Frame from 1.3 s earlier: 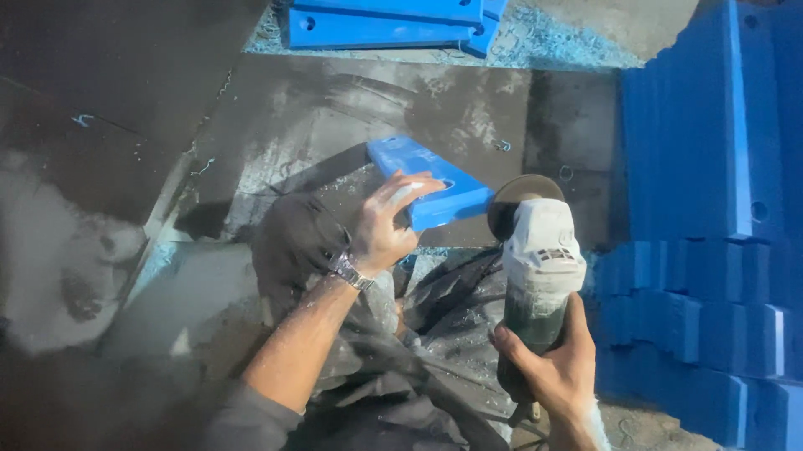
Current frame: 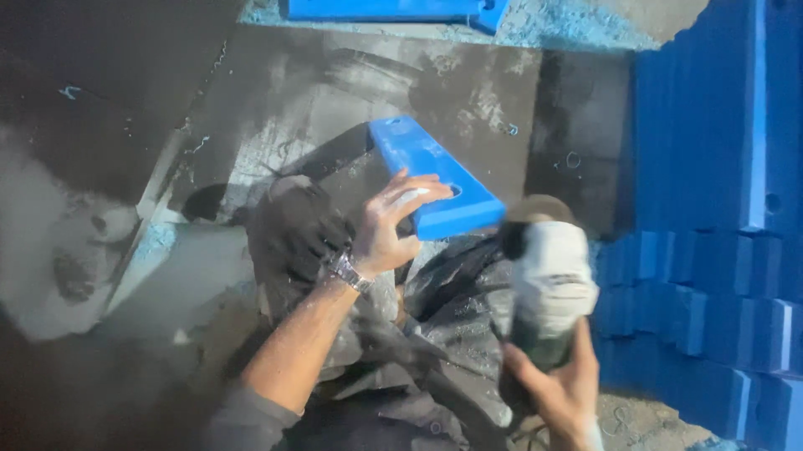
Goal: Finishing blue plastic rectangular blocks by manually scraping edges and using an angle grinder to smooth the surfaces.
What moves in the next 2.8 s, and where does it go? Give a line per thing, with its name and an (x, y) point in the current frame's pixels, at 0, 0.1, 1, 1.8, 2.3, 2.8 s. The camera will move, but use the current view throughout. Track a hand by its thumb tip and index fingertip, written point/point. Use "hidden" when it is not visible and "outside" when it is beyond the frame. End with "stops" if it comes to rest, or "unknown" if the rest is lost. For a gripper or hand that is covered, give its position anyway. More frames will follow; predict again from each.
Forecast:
long blue plastic block: (429, 173) (429, 176) (433, 179) (455, 183) (438, 171) (436, 174)
white and green angle grinder: (548, 304) (569, 307) (571, 330) (620, 327) (583, 227) (578, 212)
left hand: (419, 221)/(443, 195) (418, 229)/(443, 199) (445, 242)/(467, 219) (474, 184)/(476, 179) (416, 185)/(411, 164) (399, 185)/(393, 170)
right hand: (507, 349)/(544, 307) (525, 354)/(561, 313) (544, 379)/(574, 326) (586, 343)/(616, 323) (560, 252)/(594, 231) (558, 231)/(588, 212)

